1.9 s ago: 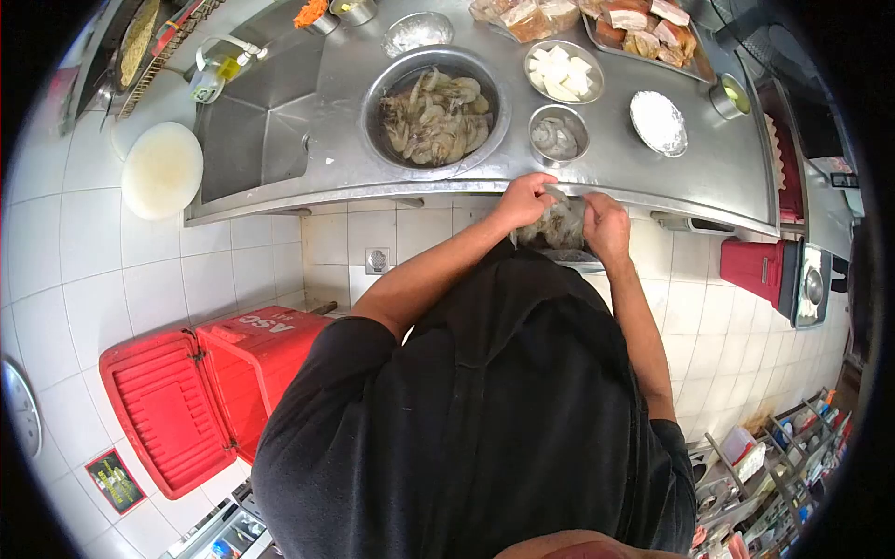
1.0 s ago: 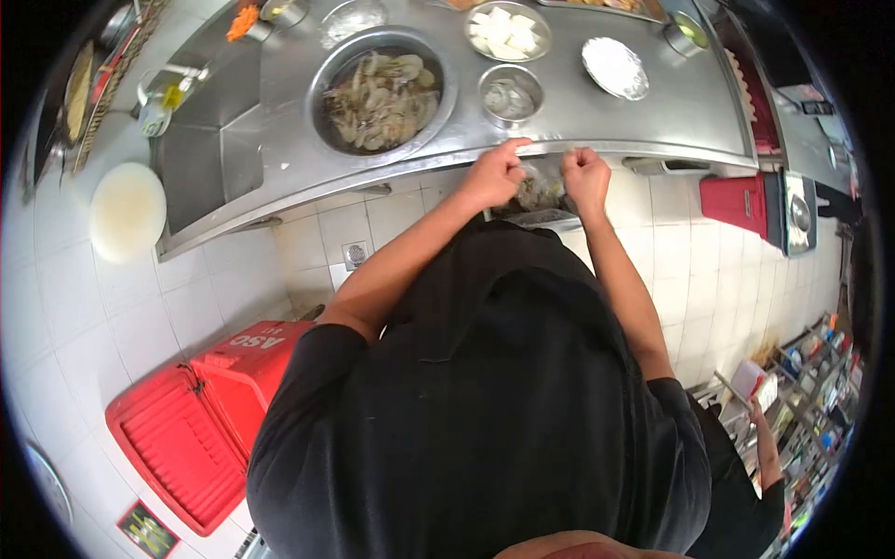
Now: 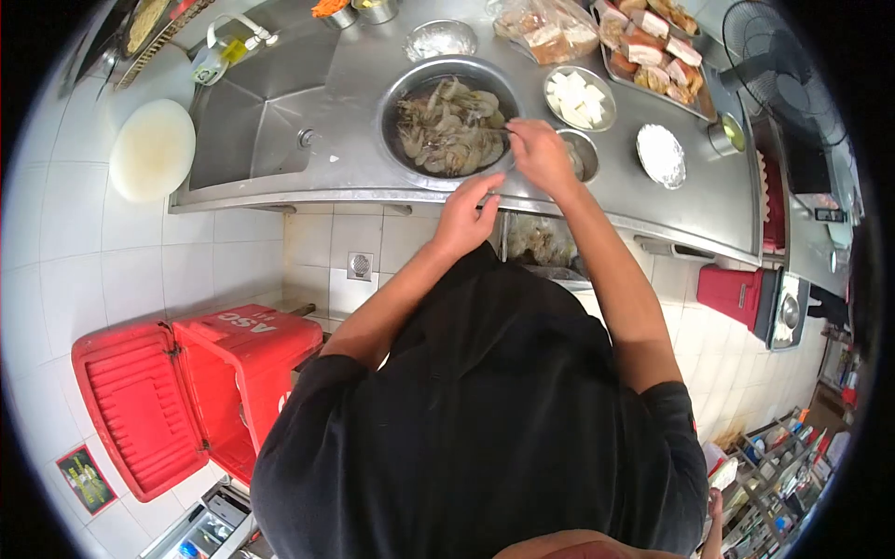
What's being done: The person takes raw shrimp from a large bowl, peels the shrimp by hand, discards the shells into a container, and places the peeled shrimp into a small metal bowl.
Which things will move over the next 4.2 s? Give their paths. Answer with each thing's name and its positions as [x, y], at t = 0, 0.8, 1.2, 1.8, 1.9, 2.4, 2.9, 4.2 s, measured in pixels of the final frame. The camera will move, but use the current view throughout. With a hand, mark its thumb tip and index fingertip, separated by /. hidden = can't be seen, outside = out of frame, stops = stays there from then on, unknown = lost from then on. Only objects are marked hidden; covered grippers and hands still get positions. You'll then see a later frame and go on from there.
raw grey shrimp: hidden [475, 119] [494, 133] [564, 194] [572, 210] [588, 235] [567, 218] [579, 231]
left hand: [495, 200]/[500, 179] [421, 169]/[421, 150] [485, 143]/[488, 124] [554, 197]/[558, 186] [558, 210]/[562, 201] [580, 234]/[583, 229] [559, 216]/[560, 211] [570, 227]/[574, 223]
right hand: [517, 135]/[510, 126] [475, 130]/[482, 128] [510, 116]/[508, 130] [568, 206]/[568, 197] [577, 220]/[578, 212] [596, 247]/[598, 241] [597, 244]/[601, 235] [587, 224]/[581, 221]

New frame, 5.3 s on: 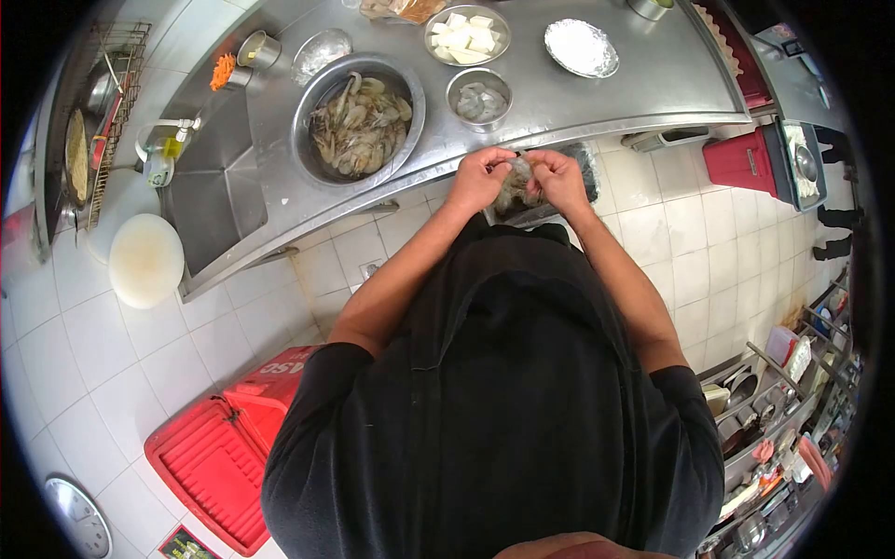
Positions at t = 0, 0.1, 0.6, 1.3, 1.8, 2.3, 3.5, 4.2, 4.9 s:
raw grey shrimp: [520, 165] [521, 164] [512, 156] [513, 162] [521, 177] [525, 159] [486, 130] hidden hidden
left hand: [509, 166]/[513, 156] [507, 163]/[510, 152] [509, 166]/[510, 152] [516, 165]/[517, 137] [519, 173]/[521, 149] [520, 161]/[521, 152] [481, 126]/[478, 114] [364, 184]/[363, 171] [335, 178]/[331, 166]
right hand: [534, 165]/[523, 158] [534, 164]/[526, 154] [546, 157]/[541, 146] [526, 163]/[525, 154] [568, 147]/[565, 145] [526, 164]/[524, 166] [547, 166]/[546, 162] [347, 113]/[332, 108] [360, 129]/[357, 123]

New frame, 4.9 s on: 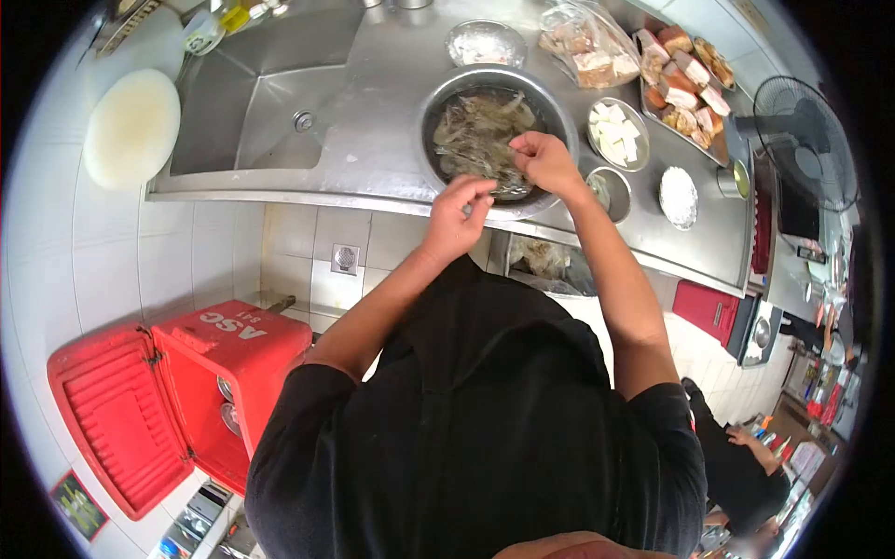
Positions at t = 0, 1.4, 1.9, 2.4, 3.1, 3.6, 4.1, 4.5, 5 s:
raw grey shrimp: [513, 158] [610, 278] [603, 268] [600, 268] [606, 257] [607, 264] [603, 261] [604, 263] [610, 272]
left hand: [488, 199]/[493, 185] [604, 268]/[608, 265] [595, 259]/[600, 255] [593, 261]/[600, 254] [599, 256]/[607, 250] [596, 263]/[603, 253] [588, 263]/[598, 249] [595, 269]/[609, 252] [603, 274]/[615, 258]
right hand: [516, 160]/[512, 149] [616, 289]/[620, 287] [613, 287]/[617, 286] [609, 279]/[612, 272] [615, 262]/[614, 256] [623, 274]/[625, 272] [622, 281]/[623, 269] [612, 278]/[612, 275] [649, 275]/[644, 268]

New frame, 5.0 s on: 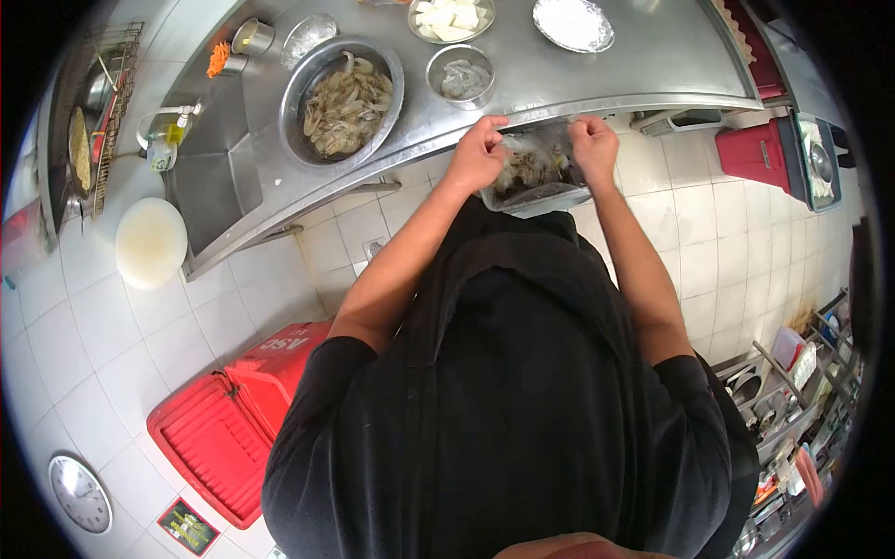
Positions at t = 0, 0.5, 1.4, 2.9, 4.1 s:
raw grey shrimp: [508, 143] [442, 61] hidden hidden hidden
raw grey shrimp: hidden hidden [342, 89] [487, 137] [470, 127]
left hand: [500, 148]/[505, 125] [450, 90]/[451, 66] [304, 159]/[302, 149] [473, 139]/[479, 128] [464, 132]/[472, 113]
right hand: [576, 121]/[571, 117] [530, 132]/[527, 117] [347, 93]/[348, 85] [501, 145]/[507, 146] [478, 127]/[480, 125]

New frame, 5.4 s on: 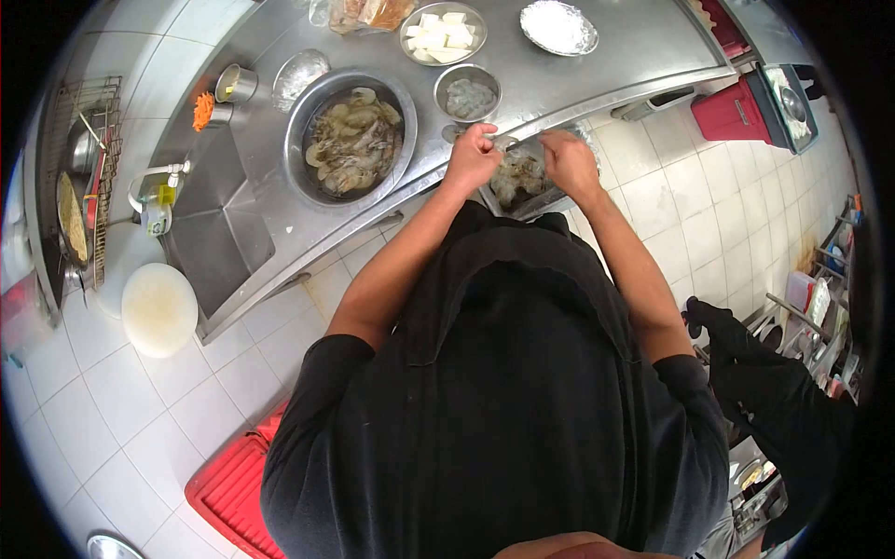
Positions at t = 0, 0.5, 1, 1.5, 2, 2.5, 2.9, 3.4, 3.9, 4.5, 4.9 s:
raw grey shrimp: [502, 143] [506, 147] [506, 150] [479, 122] [476, 122] [457, 75] hidden hidden hidden hidden hidden
raw grey shrimp: [452, 133] [452, 133] [452, 133] [452, 133] [452, 133] [452, 133] [446, 125] [431, 149] [487, 149] [497, 151] [488, 163]
left hand: [496, 153]/[495, 131] [502, 159]/[508, 130] [501, 159]/[505, 130] [472, 131]/[477, 101] [470, 134]/[477, 104] [453, 85]/[460, 56] [427, 106]/[431, 85] [424, 154]/[420, 137] [480, 155]/[482, 145] [491, 154]/[493, 148] [490, 161]/[494, 157]
right hand: [546, 147]/[542, 137] [517, 152]/[514, 146] [519, 146]/[516, 141] [557, 138]/[554, 125] [544, 120]/[543, 117] [493, 155]/[491, 150] [446, 143]/[444, 139] [444, 150]/[433, 140] [494, 156]/[497, 148] [527, 159]/[525, 147] [494, 161]/[491, 154]

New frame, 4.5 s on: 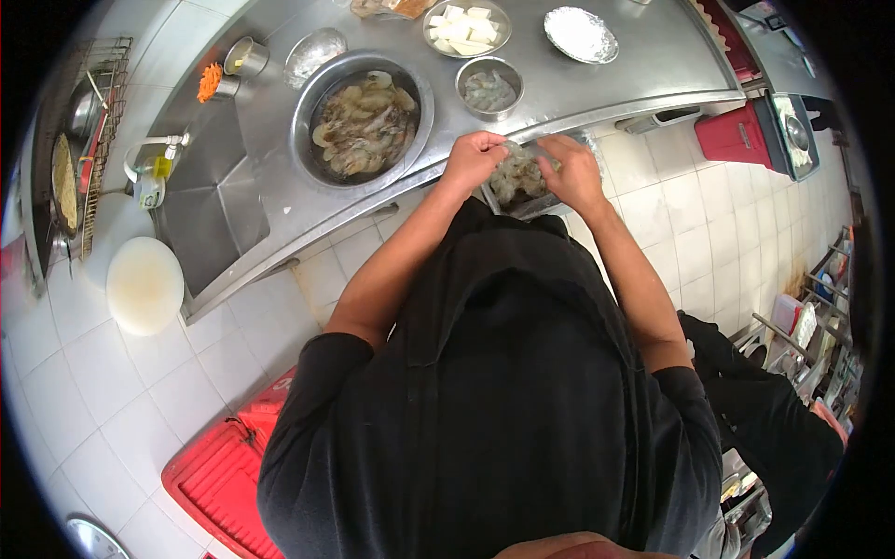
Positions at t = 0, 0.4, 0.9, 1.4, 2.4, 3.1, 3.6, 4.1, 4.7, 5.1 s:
raw grey shrimp: [512, 147] [503, 157] [516, 142] [509, 139] [513, 142] [514, 144] [486, 86] [484, 95] [461, 90] hidden
left hand: [505, 150]/[508, 144] [504, 156]/[507, 153] [505, 144]/[509, 135] [508, 138]/[508, 128] [505, 151]/[507, 136] [510, 153]/[515, 128] [482, 97]/[483, 75] [467, 97]/[470, 75] [454, 81]/[452, 62] [442, 68]/[447, 46]
right hand: [542, 158]/[541, 146] [509, 157]/[507, 150] [524, 135]/[516, 133] [527, 132]/[520, 126] [541, 147]/[540, 136] [533, 138]/[531, 138] [557, 150]/[555, 140] [494, 94]/[490, 88] [531, 68]/[528, 66] [540, 158]/[536, 152]

